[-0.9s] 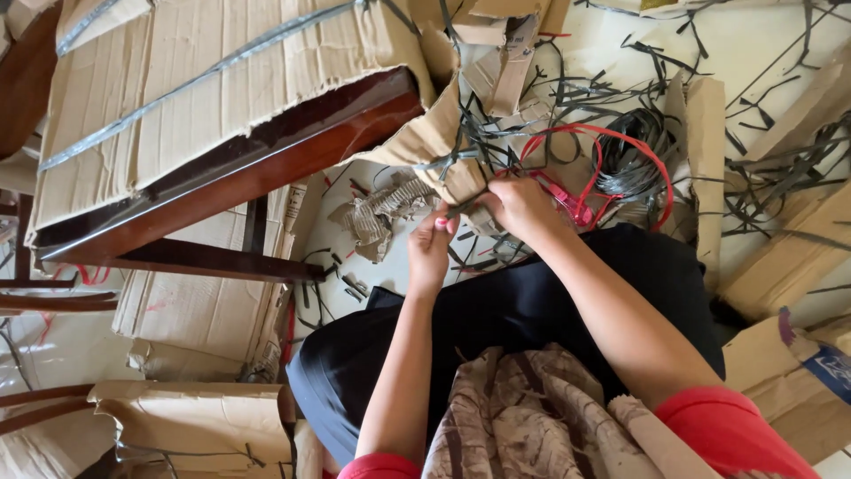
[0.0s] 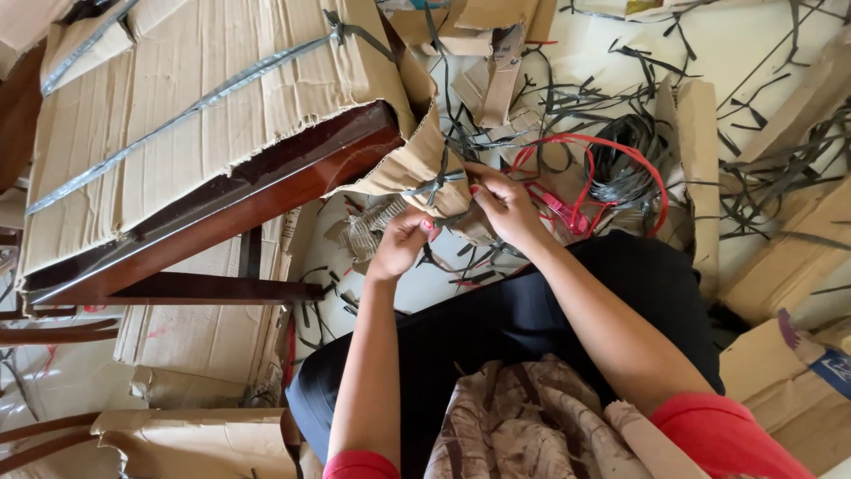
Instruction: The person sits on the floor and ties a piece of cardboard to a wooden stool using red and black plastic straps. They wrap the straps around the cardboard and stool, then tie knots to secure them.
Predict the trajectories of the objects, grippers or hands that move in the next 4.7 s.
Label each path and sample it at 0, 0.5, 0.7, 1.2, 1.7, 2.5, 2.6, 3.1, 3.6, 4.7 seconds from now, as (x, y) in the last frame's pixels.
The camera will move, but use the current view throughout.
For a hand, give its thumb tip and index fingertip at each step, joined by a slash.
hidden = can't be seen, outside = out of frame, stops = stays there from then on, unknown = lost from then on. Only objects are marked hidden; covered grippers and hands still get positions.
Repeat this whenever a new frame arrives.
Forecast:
black plastic strap: (455, 214) (456, 218) (457, 216) (456, 217) (454, 218) (458, 214) (458, 215) (461, 214) (475, 250) (475, 251)
left hand: (436, 221)/(437, 244) (435, 215)/(436, 239) (434, 218)/(440, 239) (433, 218)/(434, 234) (437, 211)/(442, 231) (434, 211)/(439, 228) (434, 208)/(439, 225) (419, 203)/(435, 205) (416, 206)/(429, 203) (462, 229)/(458, 229)
right hand: (466, 187)/(464, 195) (462, 187)/(471, 200) (465, 188)/(474, 201) (461, 186)/(472, 199) (469, 177)/(472, 195) (468, 179)/(469, 190) (470, 176)/(470, 190) (515, 191)/(504, 206) (507, 173)/(507, 200) (502, 200)/(496, 227)

